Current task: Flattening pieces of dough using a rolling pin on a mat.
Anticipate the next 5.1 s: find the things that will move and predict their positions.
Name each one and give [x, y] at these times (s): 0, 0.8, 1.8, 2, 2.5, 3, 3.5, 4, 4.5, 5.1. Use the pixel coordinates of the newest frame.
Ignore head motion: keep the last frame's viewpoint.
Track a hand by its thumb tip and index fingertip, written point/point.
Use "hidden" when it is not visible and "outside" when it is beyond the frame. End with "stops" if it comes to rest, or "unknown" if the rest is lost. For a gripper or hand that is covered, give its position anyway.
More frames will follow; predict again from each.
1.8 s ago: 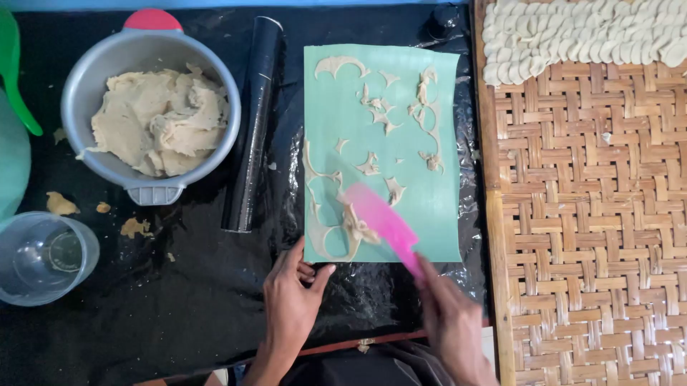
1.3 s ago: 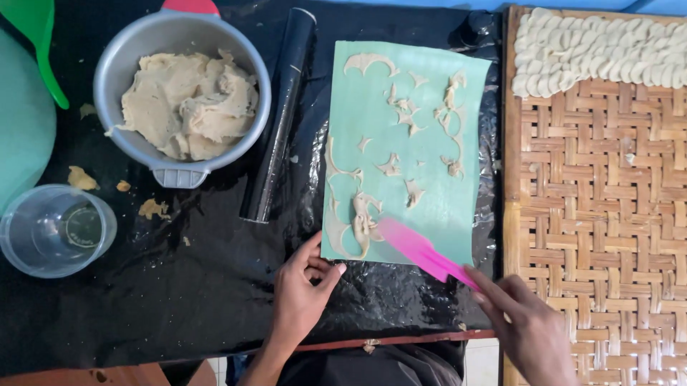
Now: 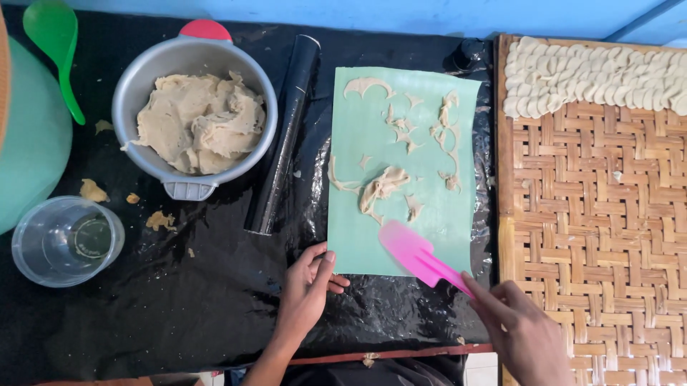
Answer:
pink spatula: [435, 266] [429, 199] [442, 225] [504, 204] [498, 181] [461, 178] [444, 160] [444, 130] [440, 123] [470, 165]
light green mat: [403, 174] [399, 176] [405, 180] [406, 181] [403, 182] [399, 186] [397, 193] [396, 204] [395, 206] [391, 202]
small portion of dough: [392, 172] [395, 149] [396, 156] [396, 157] [396, 157] [393, 162] [392, 163] [393, 175] [388, 175] [397, 188]
left hand: [331, 254]/[337, 244] [325, 253]/[332, 244] [339, 253]/[334, 235] [339, 257]/[331, 235] [334, 260]/[325, 235] [327, 262]/[320, 233] [320, 262]/[313, 230] [316, 267]/[309, 235] [313, 268]/[306, 236] [308, 265]/[306, 233]
right hand: [471, 305]/[464, 271] [452, 240]/[447, 228] [478, 278]/[468, 238] [526, 254]/[528, 241] [517, 223]/[517, 212] [497, 219]/[494, 194] [475, 194]/[470, 171] [474, 164]/[471, 149] [476, 152]/[469, 134] [516, 204]/[509, 176]

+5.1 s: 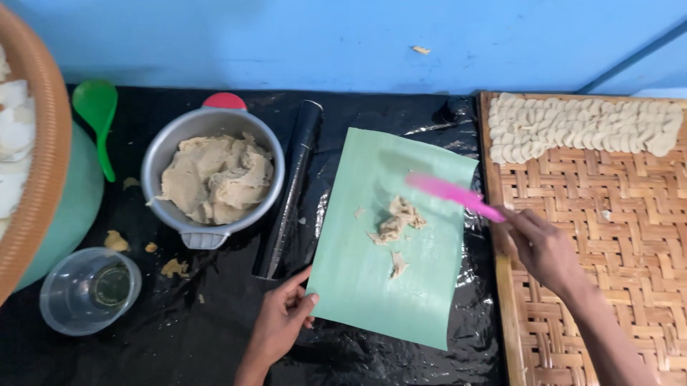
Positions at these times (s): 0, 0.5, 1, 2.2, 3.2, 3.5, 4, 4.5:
pink spatula: [464, 197] [452, 198] [440, 225] [450, 272] [429, 276] [416, 259] [441, 295] [430, 275]
light green mat: [393, 235] [398, 233] [397, 229] [398, 221] [400, 223] stops
small portion of dough: [397, 221] [400, 220] [385, 246] [382, 244] [379, 241] [374, 241] [383, 243] [380, 241]
left hand: [317, 297]/[315, 267] [321, 294]/[317, 266] [321, 293]/[319, 264] [324, 288]/[322, 261] [329, 290]/[327, 264] stops
right hand: [511, 231]/[500, 205] [492, 226]/[487, 207] [491, 243]/[474, 221] [493, 293]/[495, 286] [496, 331]/[463, 291] [473, 306]/[443, 269] [501, 342]/[479, 311] [489, 316]/[472, 292]

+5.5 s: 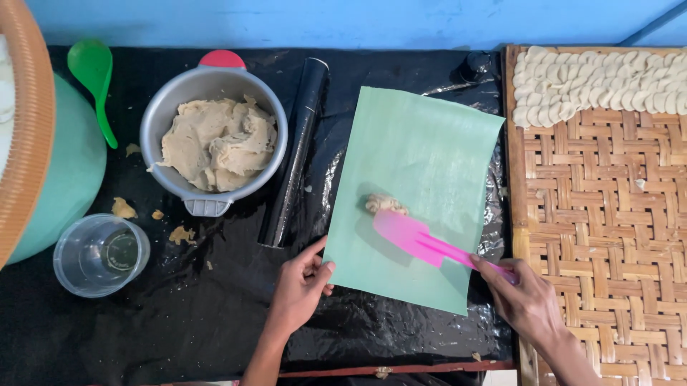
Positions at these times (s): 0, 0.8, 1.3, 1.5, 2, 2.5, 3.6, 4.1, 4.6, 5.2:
pink spatula: [435, 246] [430, 212] [433, 228] [425, 219] [546, 176] stops
black rolling pin: [294, 152] [294, 152] [294, 152] [294, 152] [294, 152] [315, 178] [408, 210] [409, 236] [404, 222] [405, 196]
light green mat: [412, 197] [416, 204] [415, 207] stops
small portion of dough: [385, 206] [388, 198] [384, 205] [385, 208] [402, 219] [402, 219] [407, 203] [409, 209] [406, 216] [407, 205]
left hand: [333, 264]/[332, 235] [335, 268]/[333, 239] [339, 278]/[334, 246] [343, 281]/[338, 251] [324, 236]/[297, 206] [321, 219]/[289, 189] [385, 244]/[381, 197] [376, 270]/[381, 236] [382, 244]/[377, 218] [387, 216]/[372, 170]
right hand: [489, 280]/[475, 259] [482, 255]/[462, 222] [492, 273]/[466, 242] [488, 266]/[465, 237] [561, 241]/[571, 211] [509, 255]/[521, 236] [440, 224]/[454, 186] [445, 283]/[447, 245] [451, 211]/[454, 194] [438, 199]/[451, 163]

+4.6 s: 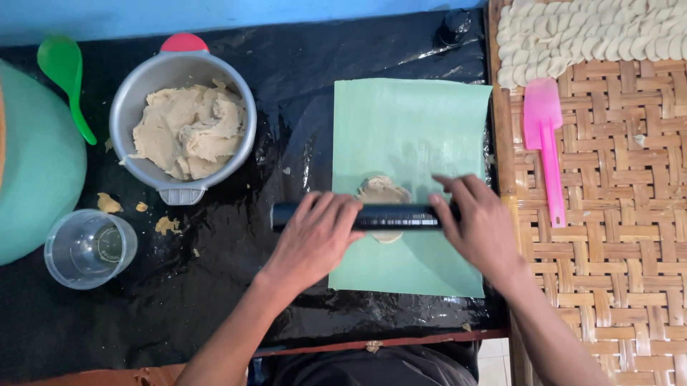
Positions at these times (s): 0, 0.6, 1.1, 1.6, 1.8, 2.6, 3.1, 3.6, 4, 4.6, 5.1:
black rolling pin: [378, 218] [379, 192] [379, 218] [381, 229] [380, 231] [375, 220] [377, 269] [370, 259] [366, 200] [375, 185] [377, 160]
light green mat: [409, 187] [409, 187] [409, 187] [409, 187] [409, 187] [409, 187] [409, 187] [400, 201] [386, 188] stops
small portion of dough: [383, 208] [382, 197] [378, 200] [380, 205] [380, 209] [369, 186] [368, 220] [368, 220] [371, 238] [374, 237] [379, 229]
left hand: [361, 236]/[354, 209] [366, 206]/[347, 157] [352, 260]/[349, 215] [353, 241]/[355, 224] [365, 237]/[355, 204] [355, 217]/[333, 177] [340, 298]/[345, 264] [344, 278]/[342, 247] [342, 220]/[346, 188] [365, 176]/[344, 133] [353, 184]/[344, 148]
right hand: [433, 198]/[438, 178] [422, 183]/[435, 143] [424, 249]/[430, 210] [428, 222]/[432, 212] [419, 207]/[425, 195] [417, 202]/[428, 165] [421, 305]/[429, 271] [439, 325]/[416, 294] [421, 218]/[428, 182] [410, 150]/[421, 111] [433, 99]/[442, 76]

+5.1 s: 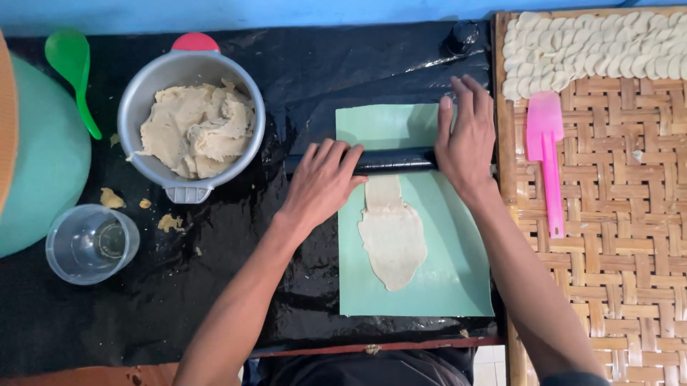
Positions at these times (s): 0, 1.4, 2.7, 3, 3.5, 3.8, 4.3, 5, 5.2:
black rolling pin: [389, 161] [388, 209] [386, 198] [389, 228] [392, 208] [388, 244] [395, 236] [393, 183] [392, 166]
light green mat: [413, 209] [413, 209] [413, 209] [413, 209] [413, 209] [413, 209] [411, 220] [408, 225] [408, 225]
small portion of dough: [391, 228] [386, 218] [384, 203] [385, 202] [388, 196] [384, 197] [384, 197] [384, 230] [386, 229]
left hand: [364, 183]/[356, 147] [379, 213]/[351, 163] [377, 192]/[343, 146] [359, 253]/[349, 215] [368, 188]/[346, 148] [353, 260]/[348, 228] [356, 255]/[359, 223] [371, 181]/[349, 143] [371, 133]/[347, 92]
right hand: [446, 104]/[456, 82] [431, 186]/[448, 150] [423, 179]/[445, 139] [427, 245]/[447, 208] [428, 188]/[448, 151] [414, 289]/[434, 247] [419, 336]/[414, 310] [412, 176]/[422, 138] [410, 129]/[422, 92]

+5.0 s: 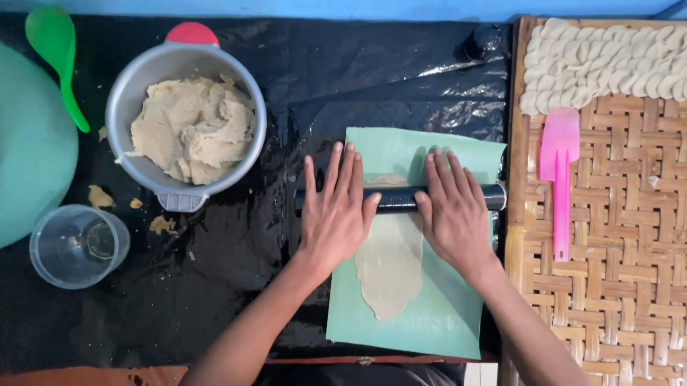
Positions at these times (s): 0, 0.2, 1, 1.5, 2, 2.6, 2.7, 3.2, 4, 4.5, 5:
black rolling pin: [400, 199] [400, 181] [398, 137] [395, 142] [399, 177] [404, 127] [408, 136] [401, 169] [405, 186] [402, 225] [398, 278]
small portion of dough: [389, 249] [391, 248] [391, 238] [387, 235] [390, 242] [391, 241] [391, 241] [388, 233] [390, 226] [388, 220] [383, 232]
left hand: [377, 197]/[356, 155] [380, 147]/[357, 102] [368, 168]/[363, 125] [370, 167]/[360, 118] [369, 223]/[366, 181] [369, 153]/[362, 117] [372, 162]/[364, 124] [371, 149]/[345, 112] [376, 146]/[349, 101] [375, 239]/[355, 190] [363, 295]/[359, 261]
right hand: [420, 194]/[432, 155] [421, 144]/[434, 106] [466, 60]/[455, 56] [421, 110]/[428, 80] [425, 193]/[438, 153] [456, 69]/[456, 60] [465, 80]/[466, 64] [431, 141]/[446, 103] [441, 146]/[464, 108] [440, 240]/[461, 202] [457, 251]/[470, 227]

